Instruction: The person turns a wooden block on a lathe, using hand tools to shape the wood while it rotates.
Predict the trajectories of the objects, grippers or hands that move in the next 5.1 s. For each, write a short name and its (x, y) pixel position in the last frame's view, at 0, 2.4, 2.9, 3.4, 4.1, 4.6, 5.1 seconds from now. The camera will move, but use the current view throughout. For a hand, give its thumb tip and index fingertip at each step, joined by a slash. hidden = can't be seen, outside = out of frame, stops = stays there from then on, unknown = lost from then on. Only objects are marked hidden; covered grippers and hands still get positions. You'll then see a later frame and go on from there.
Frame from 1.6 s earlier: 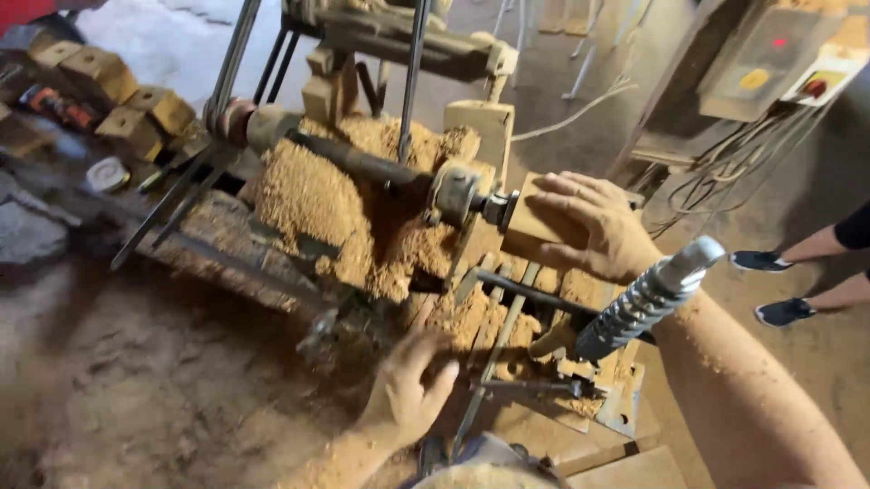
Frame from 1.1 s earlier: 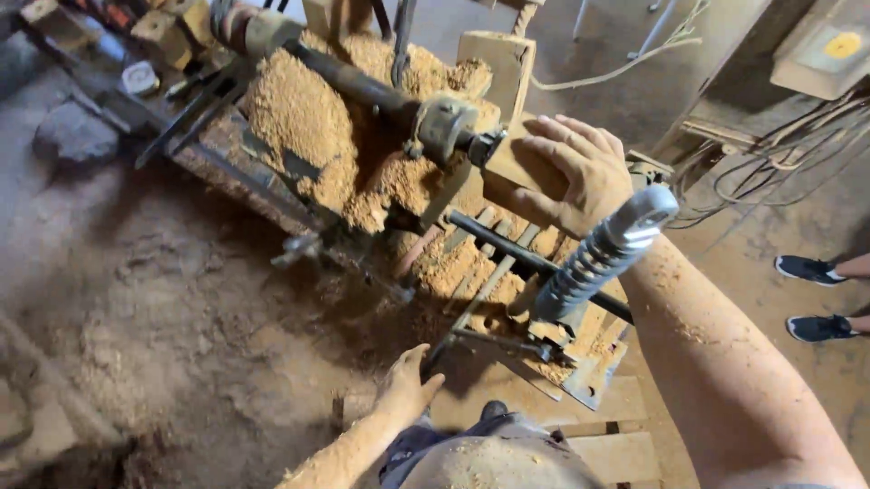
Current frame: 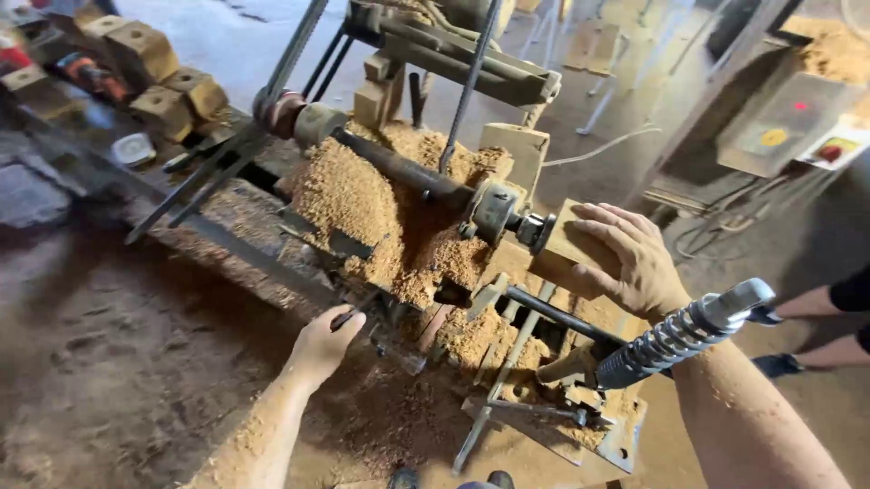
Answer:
wooden block workpiece: (576, 250) (587, 237) (594, 243) (588, 238) (571, 242) stops
long metal wrench: (348, 318) hidden hidden (454, 326) hidden hidden hidden
right hand: (570, 270)/(573, 221) (576, 263)/(579, 216) (586, 261)/(590, 220) (588, 250)/(582, 213) (614, 216)/(604, 209) (617, 220)/(603, 222) (601, 236)/(603, 209)

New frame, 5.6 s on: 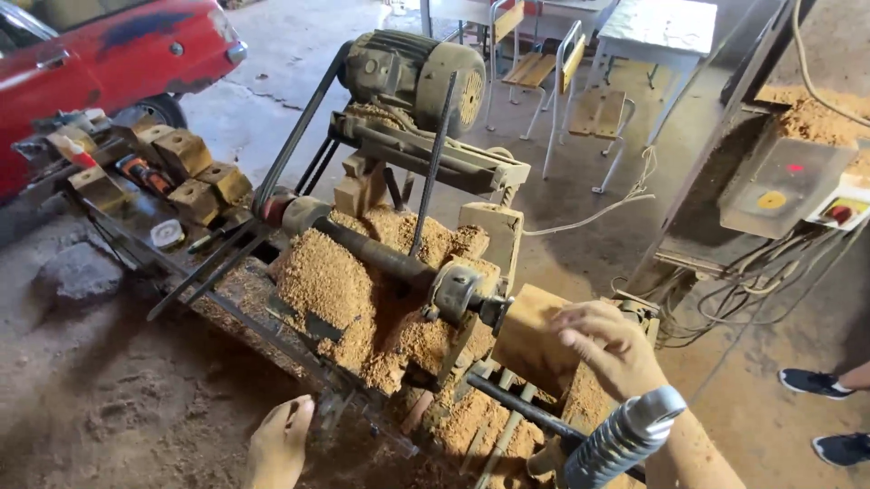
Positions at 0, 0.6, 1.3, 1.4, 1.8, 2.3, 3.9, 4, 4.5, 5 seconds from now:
black loop-handled tongs: (435, 163) (441, 161) (409, 137) (362, 168) (233, 329) (334, 437) (363, 379) stops
T-shaped metal tool rest: (544, 418) (544, 418) (544, 418) (544, 418) (544, 418) (544, 418) (550, 423) (556, 428) (557, 431) (566, 454)
left hand: (303, 399)/(310, 401) (422, 242)/(414, 230) (439, 183)/(425, 190) (421, 196)/(407, 207) (348, 303)/(333, 307) (329, 487)/(317, 430) unknown
right hand: (564, 338)/(555, 336) (554, 328)/(562, 303) (555, 331)/(557, 319) (555, 337)/(560, 312) (556, 340)/(560, 311) (557, 337)/(563, 311) (610, 408)/(619, 389) (628, 431)/(637, 419) (633, 427)/(647, 480) (628, 484)/outside

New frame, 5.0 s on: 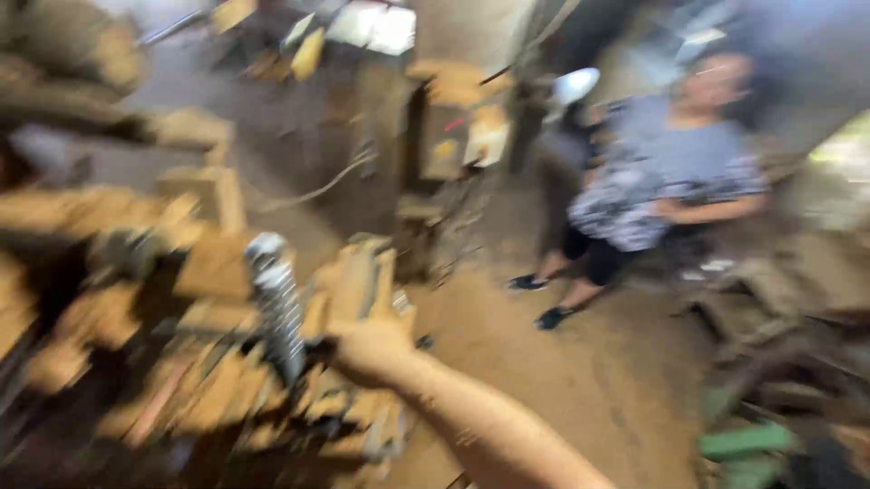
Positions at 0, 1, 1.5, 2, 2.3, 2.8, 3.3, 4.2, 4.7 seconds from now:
T-shaped metal tool rest: (279, 344) (290, 333) (278, 334) (275, 336) (226, 330) (213, 328) (241, 327) (272, 331) (260, 329)
silver coil-spring shock absorber handle: (276, 307) (308, 457) (295, 464) (282, 484) (281, 344) (297, 301) (285, 303) stops
left hand: (268, 486)/(257, 478) outside outside outside (286, 368)/(257, 328) (247, 339)/(238, 310) (190, 335)/(199, 324) (244, 336)/(220, 328) (235, 338)/(214, 329)
right hand: (333, 347)/(341, 356) (346, 339)/(350, 345) (323, 347)/(348, 345) (316, 364)/(343, 347) (337, 374)/(338, 350) (298, 368)/(335, 343) (301, 360)/(341, 346) (304, 368)/(339, 338) (299, 367)/(326, 333)

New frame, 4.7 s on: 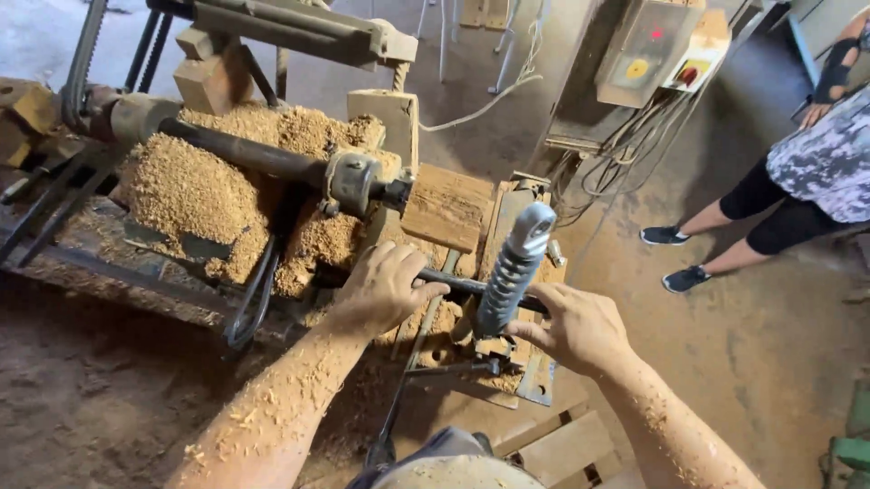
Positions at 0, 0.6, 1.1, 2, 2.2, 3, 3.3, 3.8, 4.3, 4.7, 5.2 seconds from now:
T-shaped metal tool rest: (469, 285) (489, 292) (493, 298) (493, 294) (492, 296) (494, 298) (490, 299) (490, 291) (480, 292) (481, 293) (465, 280)
silver coil-spring shock absorber handle: (514, 272) (527, 366) (517, 416) (491, 424) (496, 429) (495, 423) (475, 424) (476, 421) (498, 454) (523, 354) (511, 270)
left hand: (452, 293)/(425, 279) (436, 288)/(411, 282) (439, 298)/(415, 287) (427, 290)/(429, 282) (428, 299)/(437, 283) (427, 297)/(434, 284) (429, 293)/(431, 284) (424, 286)/(422, 274) (428, 289)/(413, 281) (431, 286)/(401, 284) (437, 259)/(411, 231)
right hand: (508, 330)/(527, 296) (492, 373)/(504, 331) (550, 478)/(532, 468) (465, 487)/outside outside/(484, 487) outside (437, 488)/outside outside/(453, 487) outside (513, 368)/(564, 327) (478, 325)/(487, 301)

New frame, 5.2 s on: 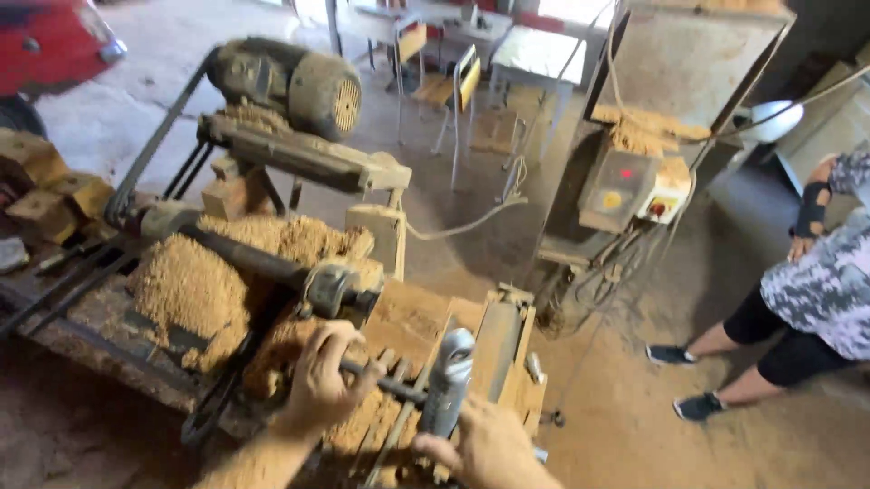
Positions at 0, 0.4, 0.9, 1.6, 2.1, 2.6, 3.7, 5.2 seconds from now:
long flat metal lever: (390, 441) (390, 441) (390, 441) (390, 441) (390, 441) (390, 441) hidden (375, 456)
left hand: (379, 370)/(366, 340) (368, 247)/(365, 212) (395, 252)/(394, 228) (361, 290)/(371, 261) (402, 391)/(429, 366) (415, 408)/(397, 381) (379, 394)/(368, 333) outside
right hand: (411, 441)/(434, 415) (417, 441)/(445, 415) (424, 440)/(446, 415) (414, 447)/(448, 421) (406, 444)/(433, 405) (412, 456)/(447, 410) (411, 456)/(436, 434) (457, 444)/(472, 429)

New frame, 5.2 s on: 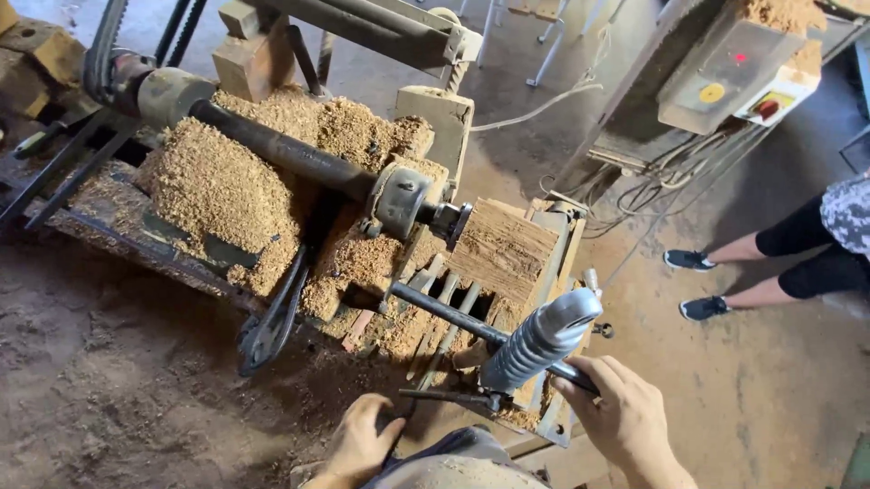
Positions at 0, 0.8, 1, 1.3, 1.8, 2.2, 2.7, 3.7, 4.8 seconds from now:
T-shaped metal tool rest: (483, 330) (493, 328) (490, 331) (483, 331) (483, 330) (485, 331) (486, 330) (495, 335) (491, 355)
long flat metal lever: (432, 364) (415, 365) (411, 356) (403, 366) (379, 334) (380, 323) (371, 332) (370, 351) hidden
left hand: (401, 420)/(391, 408) (401, 416)/(399, 432) (385, 419)/(378, 433) (365, 437)/(352, 444) (347, 401)/(337, 416) (350, 379)/(344, 395) (331, 395)/(317, 376) (392, 442)/(394, 431) (454, 326)/(435, 276)
right hand: (556, 383)/(568, 365) (553, 376)/(570, 369) (552, 379)/(569, 365) (554, 381)/(570, 373) (557, 380)/(571, 376) (558, 380)/(575, 378) (557, 383)/(579, 358) (466, 409)/(452, 383) (464, 395)/(464, 365)

